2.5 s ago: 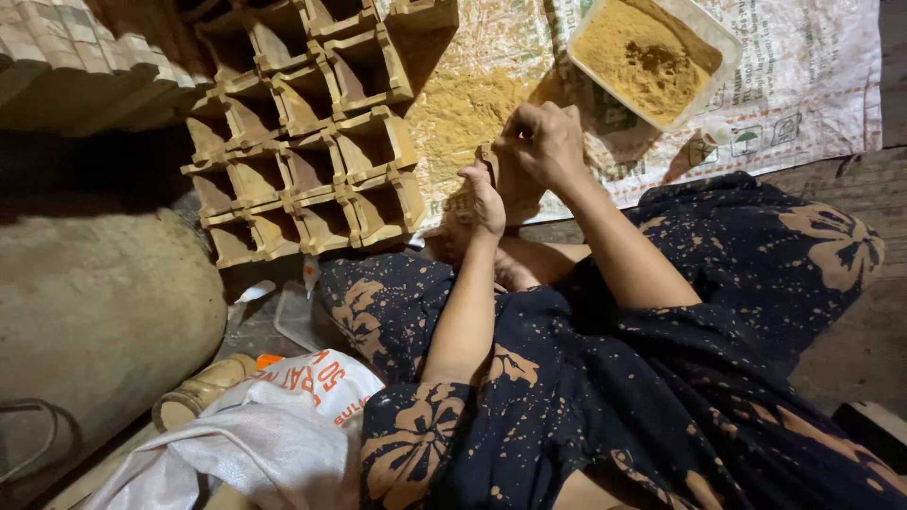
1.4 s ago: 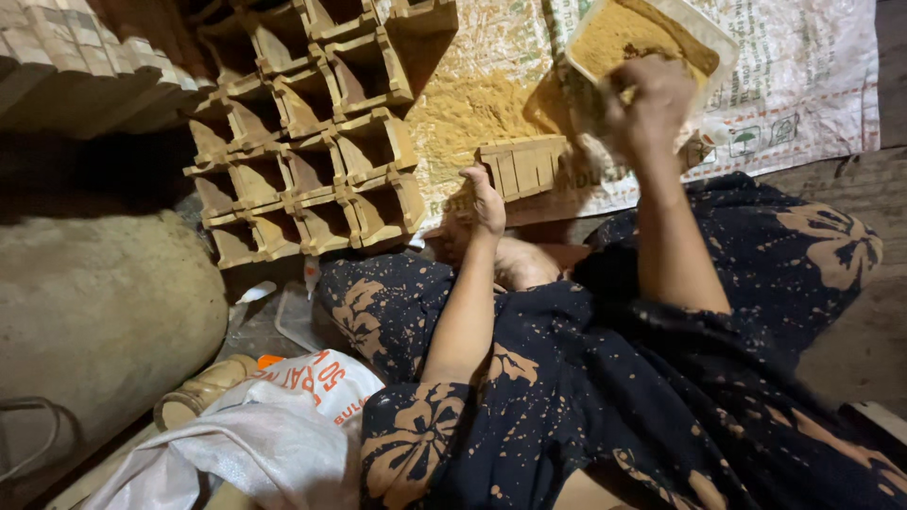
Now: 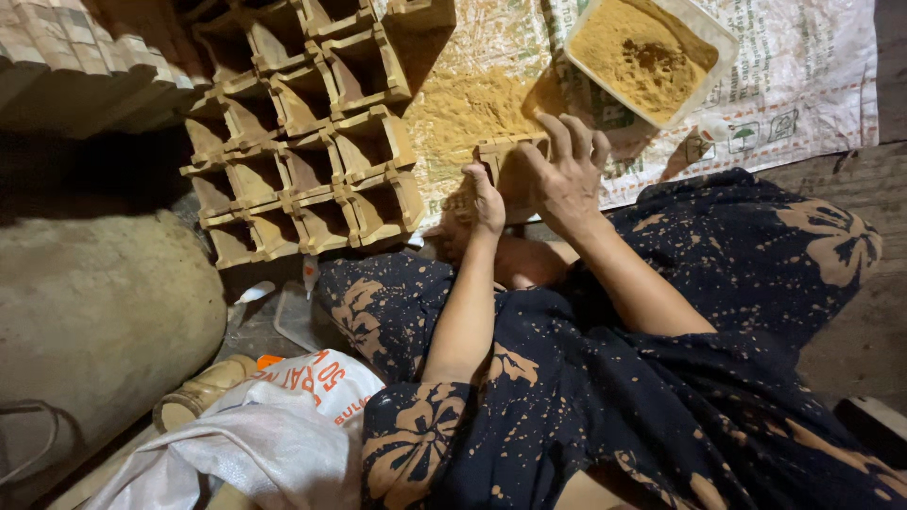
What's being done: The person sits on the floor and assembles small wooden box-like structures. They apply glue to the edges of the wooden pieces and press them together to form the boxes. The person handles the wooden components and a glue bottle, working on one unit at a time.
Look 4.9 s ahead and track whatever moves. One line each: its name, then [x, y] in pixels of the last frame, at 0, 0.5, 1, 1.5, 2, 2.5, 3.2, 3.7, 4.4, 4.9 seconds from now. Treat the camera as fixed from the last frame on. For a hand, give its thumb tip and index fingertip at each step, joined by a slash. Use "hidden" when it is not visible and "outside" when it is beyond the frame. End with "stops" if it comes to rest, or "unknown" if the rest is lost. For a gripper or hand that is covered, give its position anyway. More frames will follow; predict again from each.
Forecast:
left hand: [468, 165]/[483, 157] [471, 167]/[480, 155] [474, 159]/[491, 152] [465, 169]/[481, 184] [464, 171]/[487, 155] [471, 180]/[475, 172] [463, 170]/[458, 162] [477, 165]/[482, 161] [486, 159]/[488, 157] [484, 166]/[479, 153]
right hand: [533, 151]/[520, 149] [521, 149]/[520, 153] [521, 153]/[505, 147] [670, 53]/[671, 66] [519, 128]/[521, 135] [479, 151]/[494, 145] [651, 53]/[645, 59] [527, 120]/[525, 130] [502, 141]/[502, 137] [550, 75]/[555, 90]

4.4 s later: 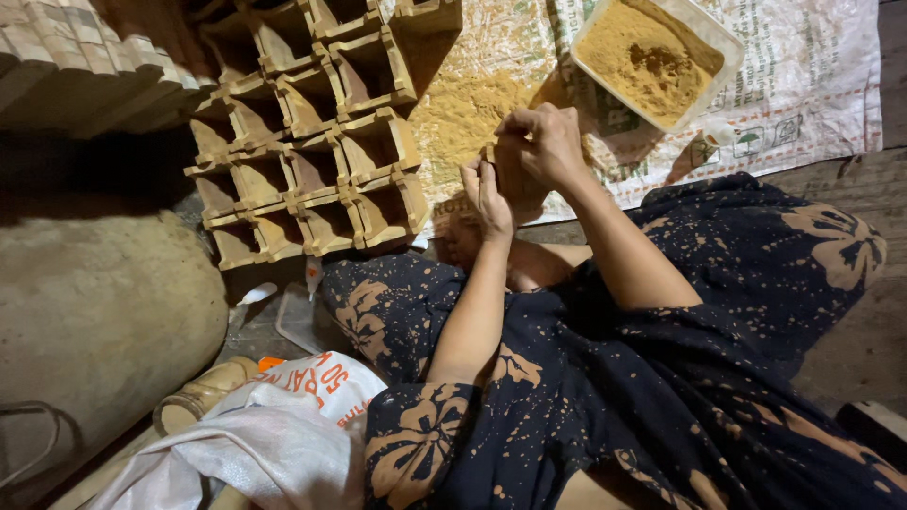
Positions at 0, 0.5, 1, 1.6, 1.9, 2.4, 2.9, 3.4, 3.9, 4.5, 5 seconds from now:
left hand: [489, 160]/[492, 158] [487, 167]/[483, 154] [488, 165]/[489, 158] [494, 158]/[495, 154] [491, 164]/[493, 157] [493, 160]/[495, 156] [488, 167]/[487, 157] [485, 169]/[478, 164] [487, 171]/[492, 164] [486, 170]/[470, 163] [485, 169]/[471, 164]
right hand: [506, 142]/[506, 138] [555, 77]/[560, 92] [626, 60]/[628, 73] [496, 152]/[503, 149] [500, 147]/[505, 139] [508, 141]/[507, 123] [674, 66]/[669, 79] [605, 122]/[609, 129] [566, 140]/[572, 130] [609, 99]/[598, 109] [653, 74]/[644, 91]

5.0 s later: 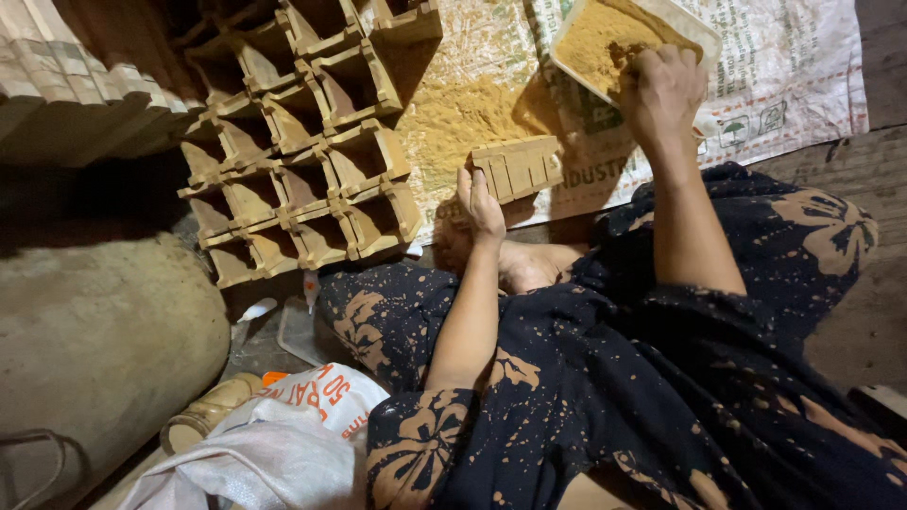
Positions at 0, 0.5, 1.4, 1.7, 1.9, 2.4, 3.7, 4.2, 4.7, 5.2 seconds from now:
left hand: [474, 174]/[461, 169] [477, 177]/[484, 174] [478, 173]/[467, 165] [477, 174]/[463, 169] [478, 174]/[463, 167] [480, 172]/[489, 175] [477, 173]/[463, 166] [477, 170]/[463, 165] [478, 175]/[483, 166] [480, 174]/[484, 166]
right hand: [634, 72]/[626, 89] [542, 151]/[545, 143] [608, 62]/[602, 78] [642, 73]/[626, 85] [583, 93]/[579, 112] [519, 146]/[518, 140] [537, 128]/[540, 135] [518, 134]/[532, 123] [534, 143]/[525, 140] [524, 146]/[511, 140]

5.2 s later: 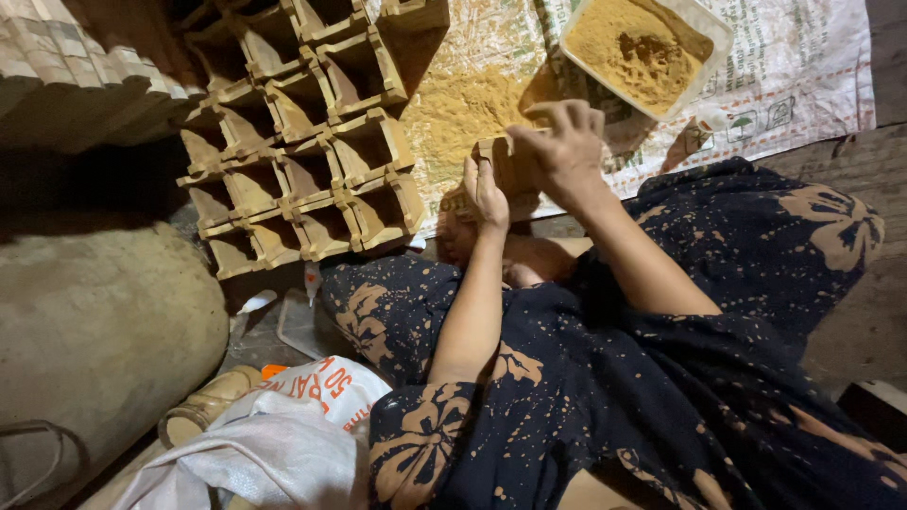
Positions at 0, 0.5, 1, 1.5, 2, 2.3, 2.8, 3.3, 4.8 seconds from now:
small white glue bottle: [697, 132] [697, 132] [701, 120] [665, 143] [576, 153] [554, 161] [564, 192] [555, 198] [549, 194]
left hand: [481, 168]/[485, 160] [482, 167]/[476, 157] [477, 175]/[486, 175] [499, 161]/[489, 176] [470, 166]/[487, 162] [468, 168]/[480, 161] [474, 161]/[485, 170] [477, 161]/[471, 164] [511, 189]/[489, 166]
right hand: [529, 140]/[515, 134] [622, 131]/[621, 117] [675, 113]/[718, 97] [656, 132]/[669, 113] [560, 158]/[584, 136] [545, 171]/[557, 150] [557, 201]/[573, 186] [556, 209]/[559, 192] [551, 205]/[551, 185]

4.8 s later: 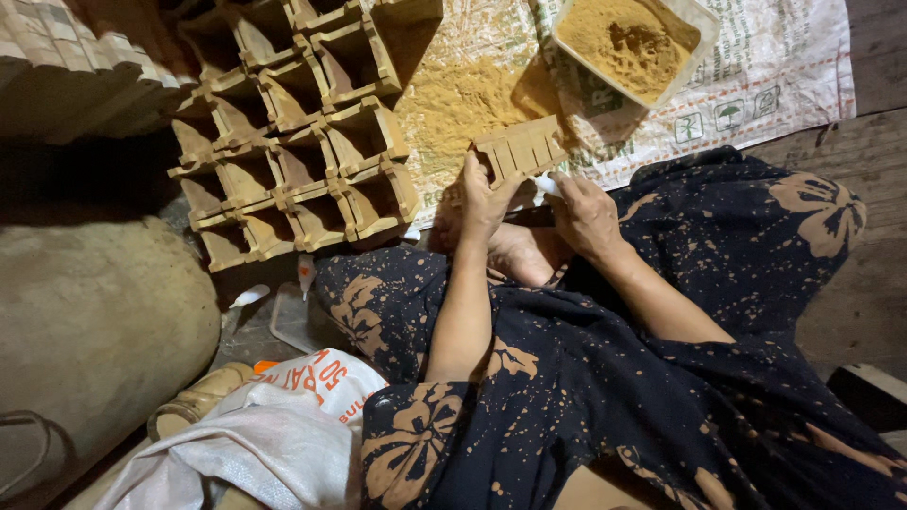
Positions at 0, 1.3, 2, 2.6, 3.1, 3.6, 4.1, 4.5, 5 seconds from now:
small white glue bottle: [548, 186] [522, 173] [540, 184] [520, 158] [516, 160] [516, 160] [520, 159] [523, 157] [532, 151]
left hand: [510, 182]/[488, 160] [483, 162]/[481, 150] [516, 172]/[501, 148] [514, 182]/[506, 143] [512, 183]/[507, 142] [511, 183]/[503, 133] [512, 183]/[505, 139] [511, 183]/[503, 143] [514, 183]/[503, 147]
right hand: [550, 197]/[551, 177] [523, 179]/[526, 166] [538, 197]/[547, 184] [526, 162]/[525, 150] [524, 164]/[525, 153] [523, 164]/[523, 156] [527, 162]/[525, 155] [530, 159]/[527, 153] [536, 159]/[541, 149]

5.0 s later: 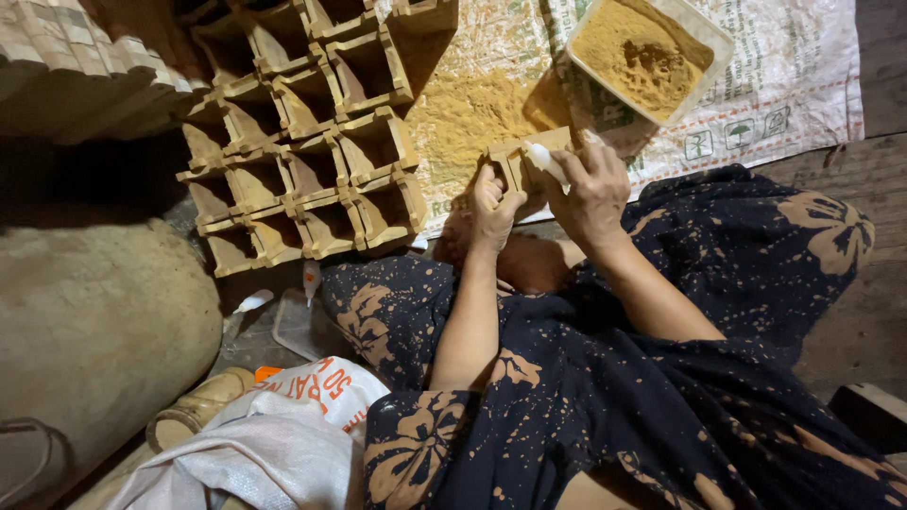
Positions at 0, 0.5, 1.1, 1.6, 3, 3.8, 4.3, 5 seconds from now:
small white glue bottle: [546, 162] [515, 169] [513, 169] [521, 169] [551, 163] [569, 158] [583, 154] [546, 164]
right hand: [549, 170]/[555, 161] [518, 177]/[522, 166] [515, 177]/[521, 166] [522, 173]/[528, 167] [557, 167]/[560, 162] [571, 164]/[575, 157] [590, 161]/[590, 153] [548, 173]/[554, 161]

